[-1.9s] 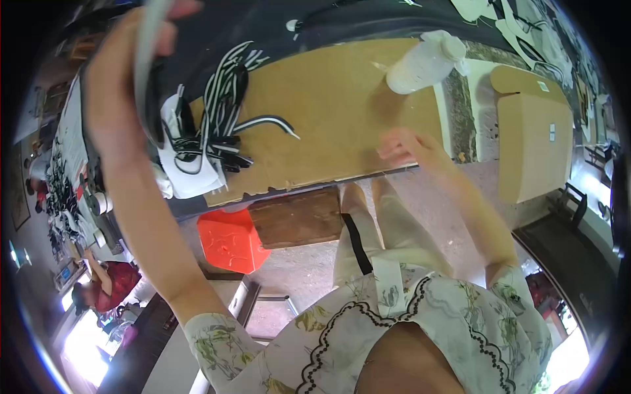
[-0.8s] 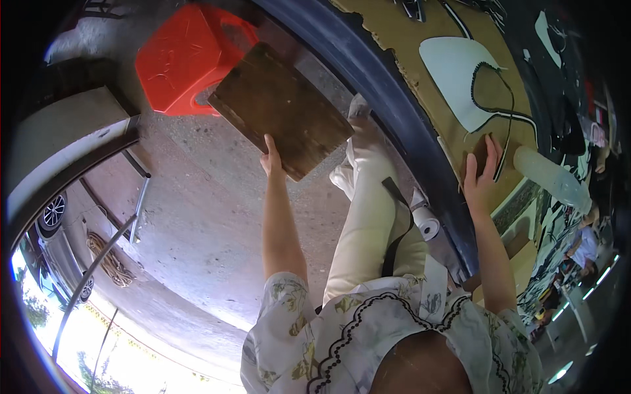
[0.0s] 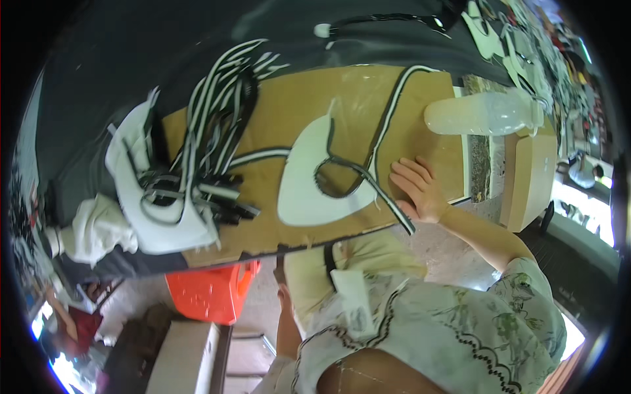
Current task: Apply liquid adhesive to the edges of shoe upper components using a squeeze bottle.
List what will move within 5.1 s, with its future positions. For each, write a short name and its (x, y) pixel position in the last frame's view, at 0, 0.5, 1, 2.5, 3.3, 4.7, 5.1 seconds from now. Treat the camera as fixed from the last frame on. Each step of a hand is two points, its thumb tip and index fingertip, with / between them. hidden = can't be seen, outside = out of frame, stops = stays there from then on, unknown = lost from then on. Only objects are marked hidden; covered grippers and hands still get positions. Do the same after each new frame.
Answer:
translucent plastic glue bottle: (481, 114) (481, 114) (481, 114) (501, 131) (529, 150) (470, 138) (466, 164)
white shoe upper with black strap: (308, 182) (308, 182) (303, 193) (289, 186) (281, 184) stops
left hand: (276, 283)/(272, 288) (235, 274)/(238, 273) (240, 192)/(216, 167) (355, 191)/(357, 170) (386, 171)/(402, 151) (342, 218)/(351, 202) (339, 216)/(349, 202)
right hand: (397, 198)/(396, 170) (390, 183)/(401, 153) (362, 208)/(370, 183) (540, 179)/(536, 141) (558, 178)/(554, 153) (434, 154)/(459, 124) (420, 169)/(453, 137)

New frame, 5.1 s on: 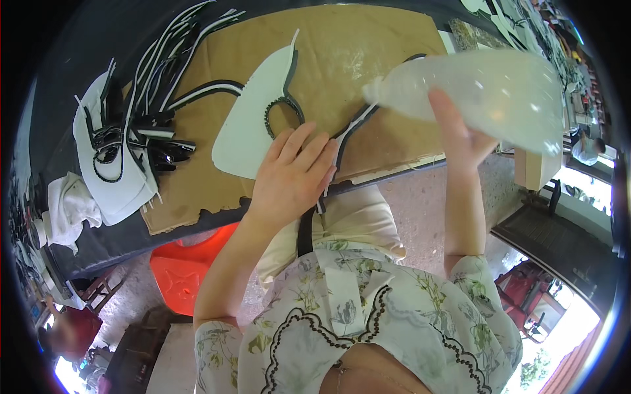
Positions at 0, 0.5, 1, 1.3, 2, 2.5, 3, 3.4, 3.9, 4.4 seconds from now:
translucent plastic glue bottle: (473, 94) (445, 75) (455, 80) (470, 57) (519, 59) (510, 55) (462, 87) (452, 140) (460, 158) (437, 189)
white shoe upper with black strap: (250, 128) (248, 124) (251, 123) (251, 116) (254, 111) (256, 108) (251, 118) (251, 121) (245, 123) (244, 124)
right hand: (418, 94)/(451, 54) (395, 101)/(446, 58) (391, 122)/(415, 72) (416, 62)/(445, 38) (500, 44)/(515, 46) (500, 44)/(514, 45) (410, 89)/(438, 68) (371, 172)/(395, 137) (424, 160)/(436, 140) (397, 209)/(416, 169)

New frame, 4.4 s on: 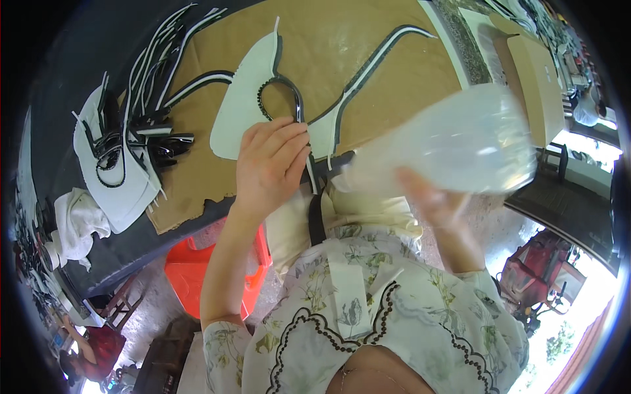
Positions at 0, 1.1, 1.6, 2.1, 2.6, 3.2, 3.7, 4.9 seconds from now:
translucent plastic glue bottle: (444, 146) outside outside (343, 13) (434, 34) (501, 113) (487, 86) (512, 125)
white shoe upper with black strap: (243, 106) (250, 83) (244, 107) (244, 98) (247, 93) (255, 98) (259, 98) (250, 100)
left hand: (301, 146)/(304, 137) (279, 104)/(271, 95) (316, 88)/(310, 91) (310, 98)/(300, 77) (311, 97)/(304, 73) (349, 115)/(347, 98) (357, 114)/(345, 97) (241, 129)/(217, 117)
right hand: (406, 173)/(419, 128) outside outside outside (462, 28)/(455, 18) (531, 107)/(520, 86) (490, 84)/(499, 66) (528, 127)/(526, 114)

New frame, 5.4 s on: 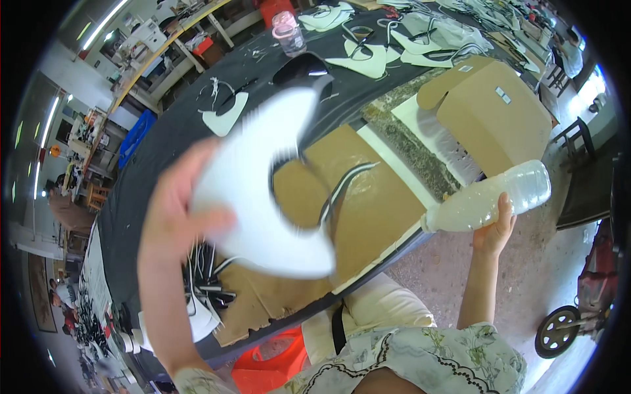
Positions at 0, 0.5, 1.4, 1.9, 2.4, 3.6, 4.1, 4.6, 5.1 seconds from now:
translucent plastic glue bottle: (488, 200) (536, 227) (442, 183) (432, 196) (475, 201) (308, 194) (322, 196) (329, 181) (299, 248)
white shoe upper with black strap: (246, 192) outside hidden hidden hidden hidden hidden hidden hidden
white shoe upper with black strap: hidden hidden (174, 311) (169, 304) hidden (265, 291) (269, 284) (251, 281) (222, 262)
left hand: (243, 213)/(234, 142) outside (178, 314)/(164, 315) (169, 318)/(159, 319) unknown
right hand: (505, 196)/(505, 180) (552, 227)/(549, 217) (469, 167)/(453, 155) (462, 175)/(443, 160) (509, 183)/(489, 165) (300, 171)/(308, 156) (321, 192)/(326, 165) (323, 186)/(319, 164) (283, 210)/(269, 231)

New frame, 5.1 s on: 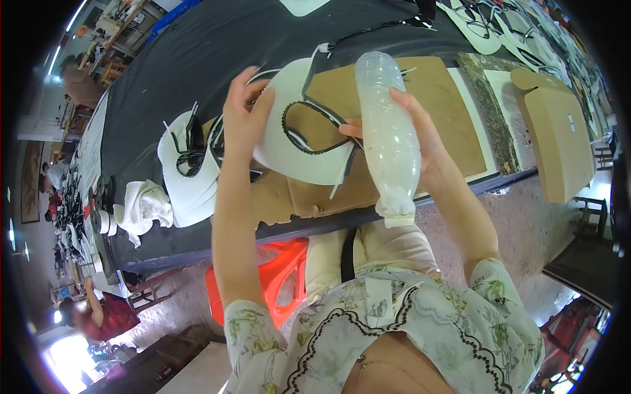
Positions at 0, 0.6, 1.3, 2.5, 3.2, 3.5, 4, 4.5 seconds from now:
translucent plastic glue bottle: (388, 136) (414, 86) (417, 41) (440, 97) (404, 148) (413, 147) (468, 101) (466, 100)
white shoe upper with black strap: (276, 123) (282, 87) (301, 74) (289, 91) (294, 78) (289, 76) (289, 68) (294, 66)
left hand: (274, 94)/(268, 78) (325, 125)/(328, 119) (337, 126)/(331, 103) (309, 104)/(289, 75) (330, 99)/(317, 81) (335, 100)/(310, 78) (333, 103)/(304, 79) (329, 92)/(303, 75)
right hand: (396, 88)/(358, 106) (437, 50)/(405, 52) (424, 16)/(431, 12) (457, 79)/(453, 66) (426, 103)/(382, 119) (435, 97)/(396, 103) (471, 91)/(478, 77) (490, 95)/(486, 84)

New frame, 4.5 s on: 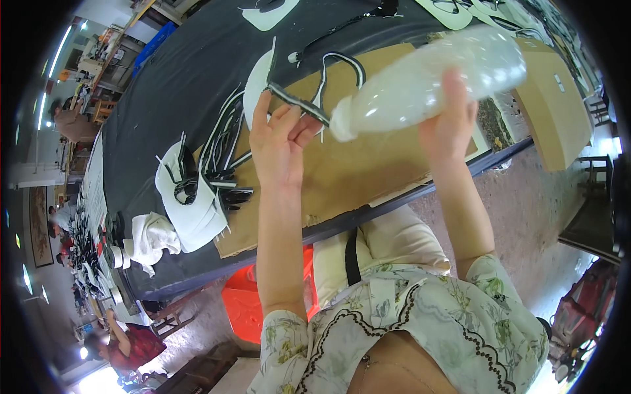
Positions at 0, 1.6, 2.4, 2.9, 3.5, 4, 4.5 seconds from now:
translucent plastic glue bottle: (432, 83) (454, 95) (479, 113) (470, 109) (490, 110) (424, 99) (373, 104)
white shoe upper with black strap: (256, 87) (304, 143) (288, 163) (281, 158) (281, 159) (287, 157) (279, 167)
left hand: (293, 105)/(270, 93) (336, 165)/(327, 144) (394, 147)/(395, 124) (393, 103)/(386, 125) (395, 103)/(397, 134) (318, 192)/(319, 185) (320, 201)/(320, 193)
right hand: (454, 72)/(452, 61) (448, 75)/(436, 80) (481, 93)/(450, 82) (483, 77)/(447, 76) (508, 80)/(467, 79) (418, 98)/(421, 79) (347, 142)/(350, 108)

